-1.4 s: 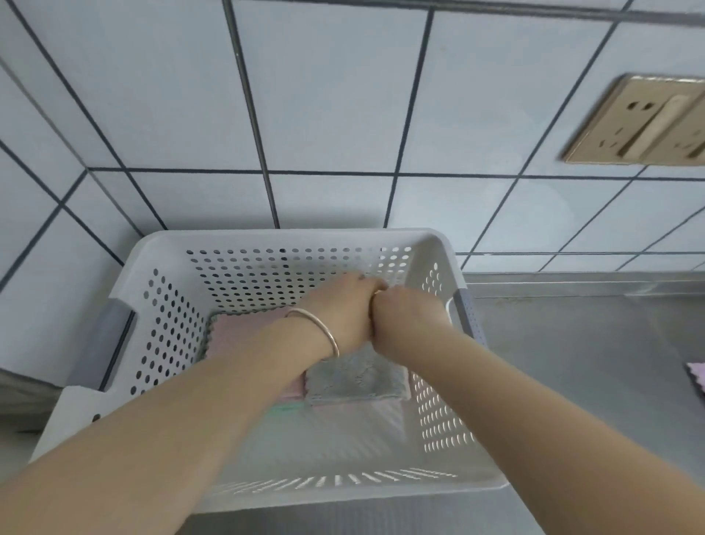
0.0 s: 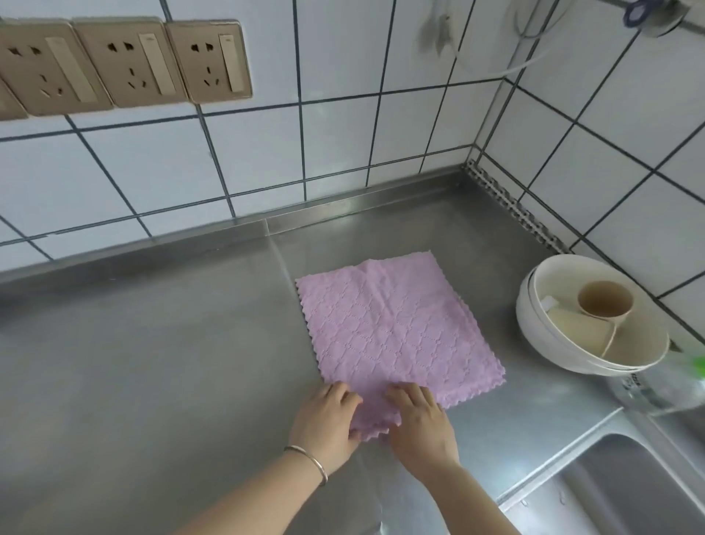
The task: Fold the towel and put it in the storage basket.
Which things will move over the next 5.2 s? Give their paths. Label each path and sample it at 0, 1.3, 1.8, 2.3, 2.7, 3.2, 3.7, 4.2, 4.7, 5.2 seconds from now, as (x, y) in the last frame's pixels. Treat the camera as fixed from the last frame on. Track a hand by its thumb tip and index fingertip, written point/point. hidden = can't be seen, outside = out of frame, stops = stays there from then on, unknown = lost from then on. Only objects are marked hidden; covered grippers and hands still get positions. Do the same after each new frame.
pink and grey towel: (394, 331) (63, 292) (51, 360) (143, 432) (142, 419) (157, 388) (173, 381) (166, 380) (136, 381) (99, 384)
left hand: (364, 453)/(359, 425) outside outside outside (20, 499)/(6, 515) (42, 387)/(49, 395) (63, 375)/(65, 382) (155, 396)/(149, 355) (116, 327)/(140, 334) (65, 375)/(82, 366)
right hand: (383, 452)/(380, 412) (184, 191)/(188, 199) (192, 346)/(160, 354) (266, 468)/(221, 479) (249, 403)/(249, 415) (229, 327)/(234, 336) (232, 321)/(242, 322) (233, 348)/(241, 360) (173, 364)/(168, 344) (118, 434)/(95, 377)

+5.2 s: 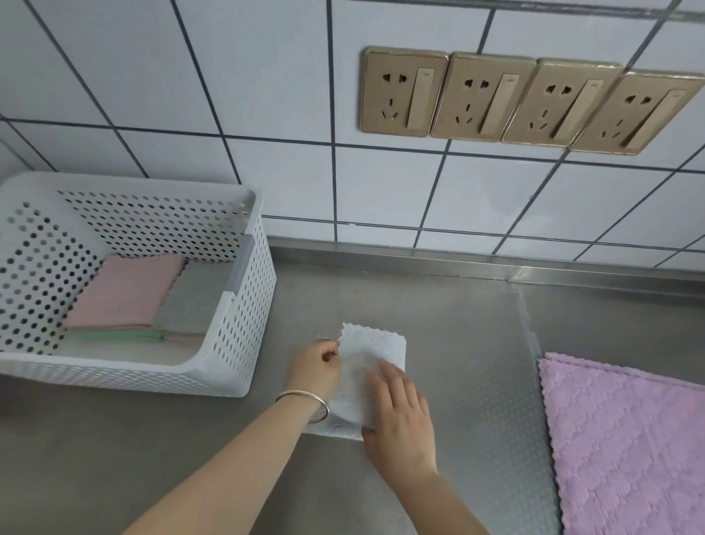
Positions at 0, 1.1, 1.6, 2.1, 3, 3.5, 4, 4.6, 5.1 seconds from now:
pink and grey towel: (358, 377) (357, 388) (355, 388) (356, 389) (342, 382) (52, 237) (179, 267) (211, 293) (209, 294)
left hand: (336, 355)/(345, 352) (316, 369)/(325, 352) (349, 395)/(335, 359) (317, 391)/(301, 387) (273, 353)/(261, 415) outside (144, 253)/(148, 263) (180, 277)/(188, 269) (185, 278)/(186, 277)
right hand: (367, 435)/(367, 376) (380, 439)/(374, 393) (358, 390)/(371, 356) (396, 385)/(396, 362) (410, 356)/(404, 387) (113, 219)/(125, 248) (221, 259)/(237, 239) (250, 279)/(261, 270) (250, 279)/(264, 262)

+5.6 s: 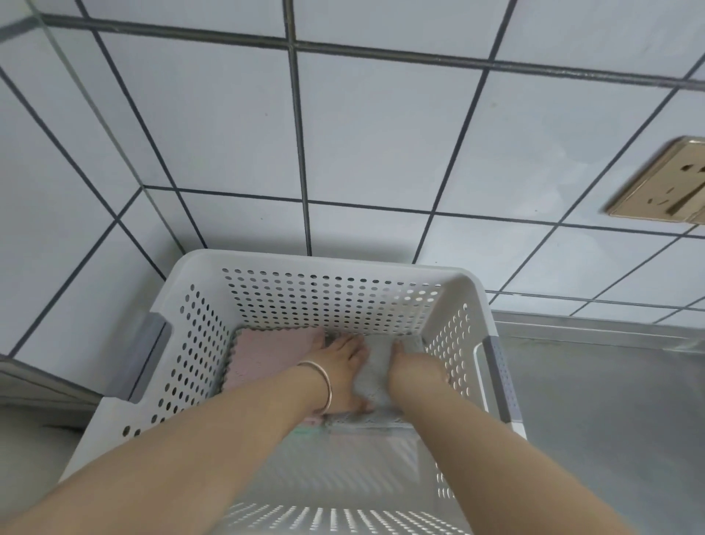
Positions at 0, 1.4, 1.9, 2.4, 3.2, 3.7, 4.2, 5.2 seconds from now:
pink and grey towel: (376, 375) hidden hidden hidden hidden (382, 393) stops
left hand: (367, 400)/(364, 340) outside outside outside outside outside outside outside
right hand: (408, 373)/(403, 335) outside outside outside outside outside outside outside

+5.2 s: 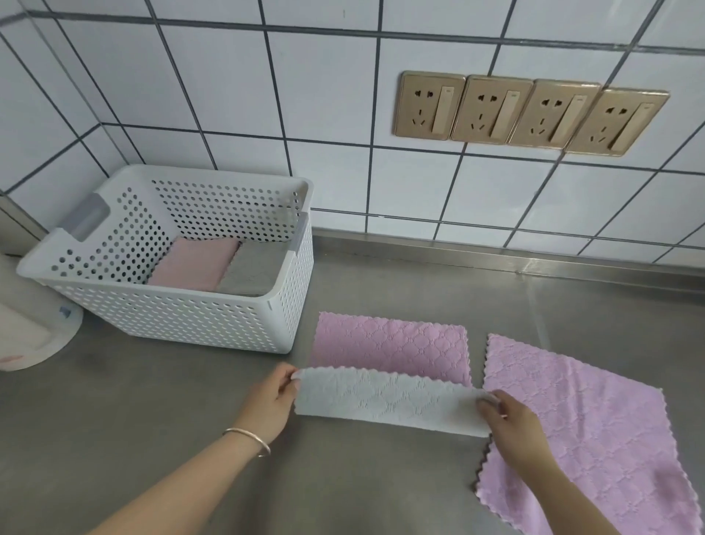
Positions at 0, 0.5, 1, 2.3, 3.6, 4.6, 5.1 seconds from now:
pink and grey towel: (391, 377) (395, 358) (397, 357) (375, 349) (356, 349) (354, 350) (353, 353)
left hand: (295, 381)/(298, 386) (308, 326)/(311, 329) (315, 319)/(310, 320) (430, 326)/(438, 313) (327, 316)/(328, 318) (326, 339)/(320, 312) (349, 361)/(330, 340)
right hand: (482, 405)/(479, 412) (468, 332)/(474, 350) (461, 329)/(464, 341) (442, 352)/(448, 343) (379, 408)/(370, 350) (364, 393)/(354, 362) (362, 358)/(371, 337)

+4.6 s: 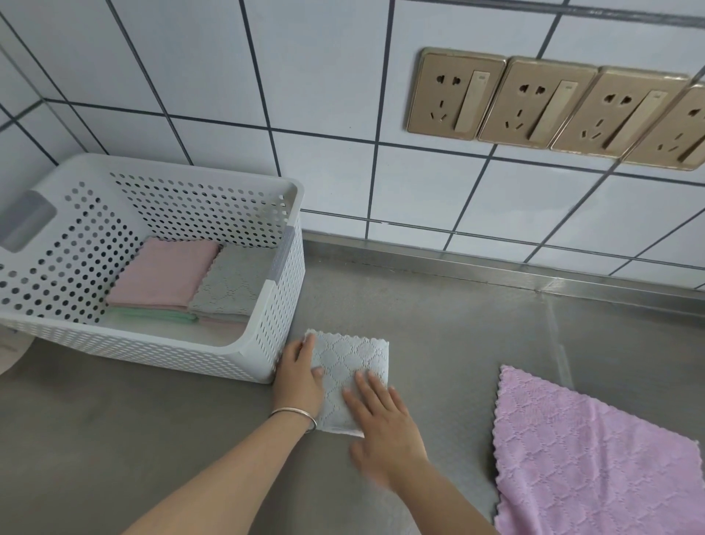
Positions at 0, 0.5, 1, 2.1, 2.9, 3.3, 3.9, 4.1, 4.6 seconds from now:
pink and grey towel: (347, 381) (345, 382) (351, 395) (104, 246) (163, 267) (169, 271) (174, 277) (152, 272) (152, 272)
left hand: (315, 366)/(309, 332) (341, 393)/(321, 363) (316, 397)/(313, 404) (15, 206)/(2, 252) (122, 248)/(142, 241) (135, 254)/(148, 242) (168, 284)/(183, 245) (168, 237)/(179, 229) (352, 395)/(399, 388)
right hand: (355, 439)/(346, 396) (356, 391)/(367, 363) (380, 394)/(384, 398) (189, 232)/(174, 258) (207, 268)/(199, 268) (197, 276)/(206, 286) (176, 288)/(196, 250) (155, 248)/(169, 236) (336, 431)/(351, 381)

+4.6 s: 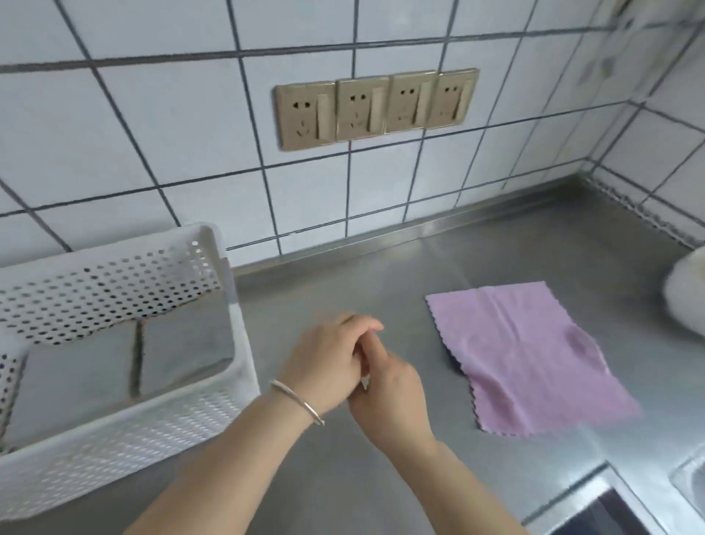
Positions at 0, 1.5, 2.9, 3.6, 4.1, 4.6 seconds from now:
pink and grey towel: (523, 355) (455, 372) (408, 389) (416, 383) (399, 367) (395, 365)
left hand: (358, 345)/(386, 324) (380, 407)/(351, 379) (322, 467)/(335, 463) (345, 467)/(366, 462) (317, 380)/(321, 396) (313, 368)/(304, 390)
right hand: (359, 381)/(350, 342) (497, 349)/(490, 347) (492, 400)/(467, 391) (477, 368)/(464, 373) (439, 334)/(441, 342) (433, 327)/(440, 339)

